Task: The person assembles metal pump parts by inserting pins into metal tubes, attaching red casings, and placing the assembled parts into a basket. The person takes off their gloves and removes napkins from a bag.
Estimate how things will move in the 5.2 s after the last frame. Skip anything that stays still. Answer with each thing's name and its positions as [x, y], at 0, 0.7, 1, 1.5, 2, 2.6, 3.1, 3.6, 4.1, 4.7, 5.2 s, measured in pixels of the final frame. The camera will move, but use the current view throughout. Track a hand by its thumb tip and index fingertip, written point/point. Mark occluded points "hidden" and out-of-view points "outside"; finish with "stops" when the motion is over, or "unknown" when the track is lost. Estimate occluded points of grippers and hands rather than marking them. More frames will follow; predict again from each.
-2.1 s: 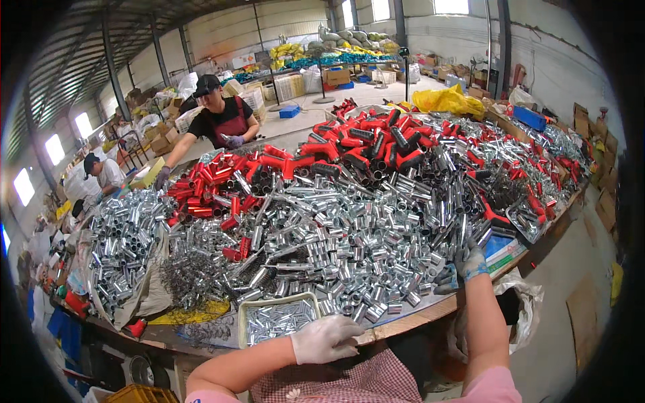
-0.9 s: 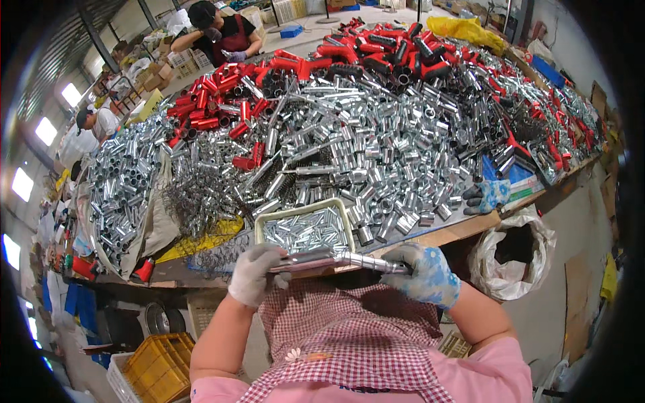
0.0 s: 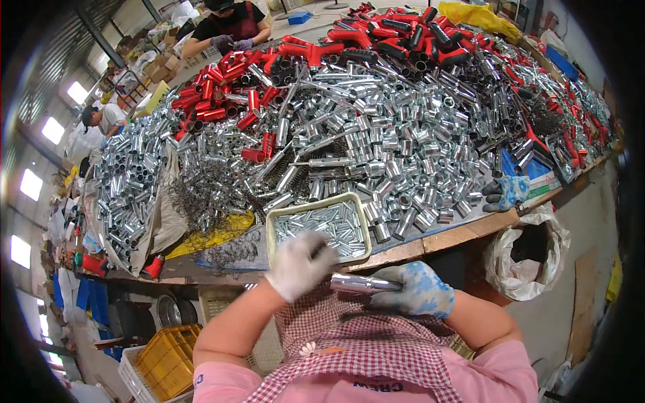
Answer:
chrome metal tube: [363, 285] [369, 294] [366, 311] [367, 307] [374, 311] [372, 314] [360, 317] [370, 262] [385, 256] [345, 295] [299, 305]
red cylindrical casing: [268, 145] [268, 145] [268, 145] [268, 145] [268, 145] [268, 145] [268, 145] [278, 158] [288, 173] [318, 281] [283, 268]
left hand: [329, 252]/[326, 242] [349, 287]/[353, 283] [344, 289]/[345, 288] [354, 313]/[343, 306] [357, 322]/[358, 315] [352, 320]/[352, 314] [353, 329]/[345, 310] [296, 167]/[275, 143] [291, 183]/[286, 169] [331, 299]/[331, 271] [308, 299]/[308, 292]
right hand: [376, 303]/[373, 283] [372, 312]/[372, 292] [371, 330]/[369, 293] [369, 323]/[367, 296] [371, 327]/[370, 304] [365, 327]/[366, 308] [368, 330]/[361, 307] [385, 295]/[383, 267] [395, 288]/[393, 262] [355, 319]/[344, 294] [335, 209]/[342, 200]

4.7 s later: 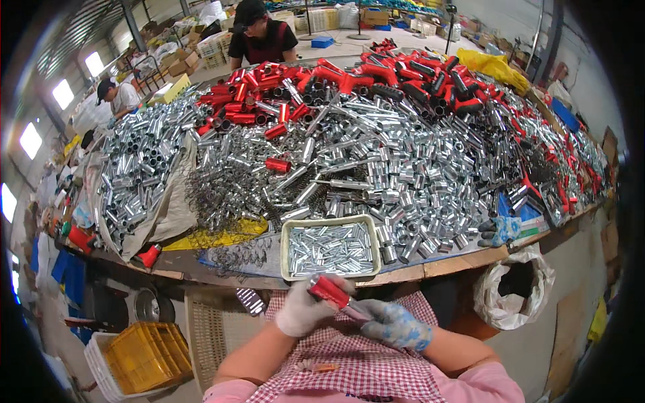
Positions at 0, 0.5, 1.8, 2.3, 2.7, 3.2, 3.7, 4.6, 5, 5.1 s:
chrome metal tube: [353, 308] [306, 313] [310, 272] [300, 288] [311, 287] hidden hidden hidden hidden hidden
red cylindrical casing: [330, 292] [294, 275] [308, 232] [307, 271] [323, 275] [309, 267] [303, 259] [303, 248] [306, 252] [312, 248]
red and black pistol-grip handle: hidden hidden hidden hidden hidden hidden hidden [327, 87] [346, 99] [360, 104]
left hand: [341, 310]/[344, 284] [315, 309]/[317, 302] [331, 250]/[323, 252] [325, 282]/[312, 272] [331, 287]/[319, 276] [328, 281]/[313, 274] [317, 278]/[307, 272] [320, 277]/[310, 269] [323, 270]/[317, 263] [328, 266]/[323, 258]
right hand: [359, 332]/[348, 309] [353, 228]/[358, 221] [376, 227]/[373, 215] [359, 251]/[355, 236] [358, 272]/[346, 259] [321, 257]/[298, 233] [386, 99]/[390, 88] [337, 97]/[342, 94] [360, 107]/[356, 101] [372, 113]/[363, 106]

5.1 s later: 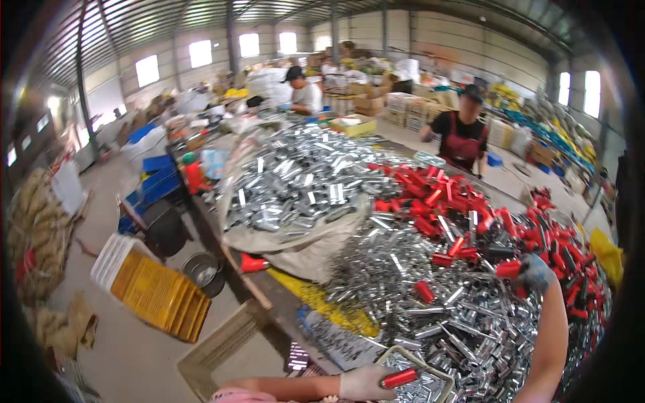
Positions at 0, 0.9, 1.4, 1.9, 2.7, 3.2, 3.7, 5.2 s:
chrome metal tube: hidden hidden hidden hidden [377, 372] [377, 383] [376, 393] [330, 402]
stepped metal piston rod: hidden hidden hidden hidden [360, 346] [361, 360] [361, 372] [349, 392]
red cylindrical casing: [399, 378] [409, 365] outside outside outside outside outside hidden
red and black pistol-grip handle: [510, 269] [521, 283] outside outside outside outside outside outside
left hand: [395, 395]/[394, 383] [402, 386]/[401, 370] outside/[394, 401] outside [388, 397]/[387, 389] outside outside/[381, 401] outside
right hand: [513, 284]/[510, 271] [512, 302]/[516, 276] outside outside outside outside outside [387, 379]/[397, 369]

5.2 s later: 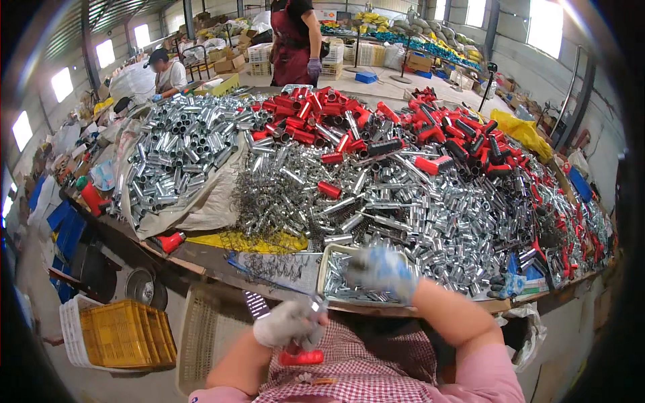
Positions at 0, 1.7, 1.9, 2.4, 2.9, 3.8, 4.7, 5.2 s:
stepped metal piston rod: [316, 305] [393, 338] [386, 332] [389, 346] [384, 344] [386, 354] hidden hidden
red and black pistol-grip handle: [300, 357] hidden hidden hidden hidden [313, 361] [389, 353] [390, 358]
short chrome end cap: hidden hidden [438, 239] [407, 342] [398, 339] [400, 352] hidden hidden
left hand: [316, 324]/[326, 319] [395, 352]/[392, 331] [385, 348]/[383, 330] [385, 365]/[384, 342] [382, 362]/[380, 339] [381, 364]/[379, 344] [388, 349]/[388, 349] [382, 351]/[386, 348]
right hand: [342, 277]/[347, 267] [421, 254]/[422, 224] [437, 246]/[432, 227] [392, 367]/[402, 340] [400, 357]/[399, 315] [395, 362]/[392, 345] [390, 348]/[387, 349] [386, 356]/[383, 355]

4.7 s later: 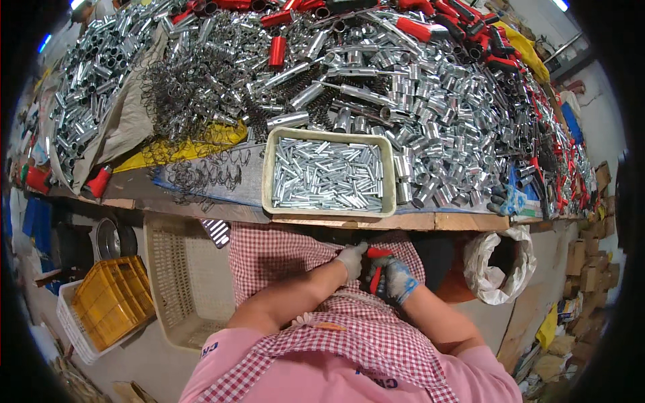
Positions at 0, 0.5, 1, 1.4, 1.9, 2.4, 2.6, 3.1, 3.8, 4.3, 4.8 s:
chrome metal tube: hidden hidden hidden hidden hidden [363, 246] [350, 251] [223, 282] [179, 293] [242, 277] [261, 269]
stepped metal piston rod: hidden hidden hidden hidden hidden [325, 238] [307, 247] [174, 288] [127, 310] [178, 293] [211, 279]
red cylindrical casing: hidden hidden hidden hidden hidden [391, 262] [378, 273] [263, 290] [195, 300] [245, 292] [261, 288]
red and black pistol-grip handle: [377, 264] [380, 276] hidden hidden hidden [435, 280] [432, 277] [348, 288] [262, 293] hidden hidden
short chrome end cap: hidden hidden hidden hidden hidden [320, 233] [303, 241] [167, 287] [124, 307] [177, 288] [210, 273]
left hand: [376, 257]/[376, 257] [370, 262]/[374, 257] [349, 229]/[363, 234] [351, 253]/[346, 253] [356, 253]/[352, 249] [334, 223]/[349, 236] [303, 213]/[312, 223] [156, 271]/[171, 281] [172, 293]/[192, 288] [252, 300]/[247, 299] [260, 300]/[256, 300]
right hand: [379, 262]/[376, 262] [375, 269]/[370, 267] [353, 234]/[350, 226] [351, 236]/[345, 226] [368, 252]/[361, 244] [416, 290]/[403, 277] [398, 304]/[391, 280] [297, 293]/[284, 295] [226, 329]/[208, 299] [280, 314]/[267, 303] [292, 315]/[284, 299]

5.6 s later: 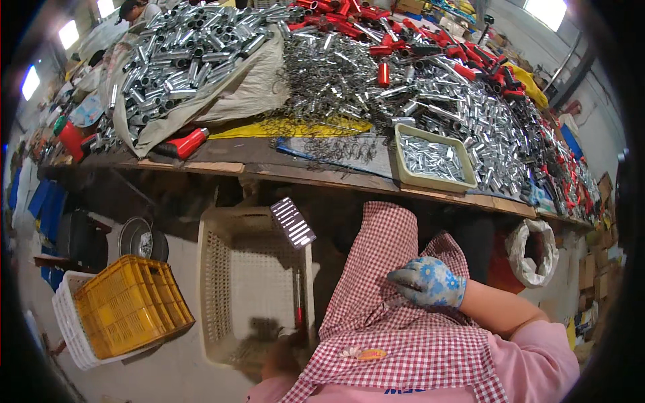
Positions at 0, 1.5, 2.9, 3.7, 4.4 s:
patterned fabric handbag: hidden hidden hidden [472, 242] [498, 249]
left hand: [301, 321]/[296, 321] [474, 200]/[466, 179] [398, 84]/[402, 96] [476, 272]/[488, 258] [474, 306]/[463, 293]
right hand: [403, 295]/[395, 283] [488, 187]/[482, 175] [466, 214]/[462, 208] [478, 254]/[476, 252] [518, 265]/[503, 254]

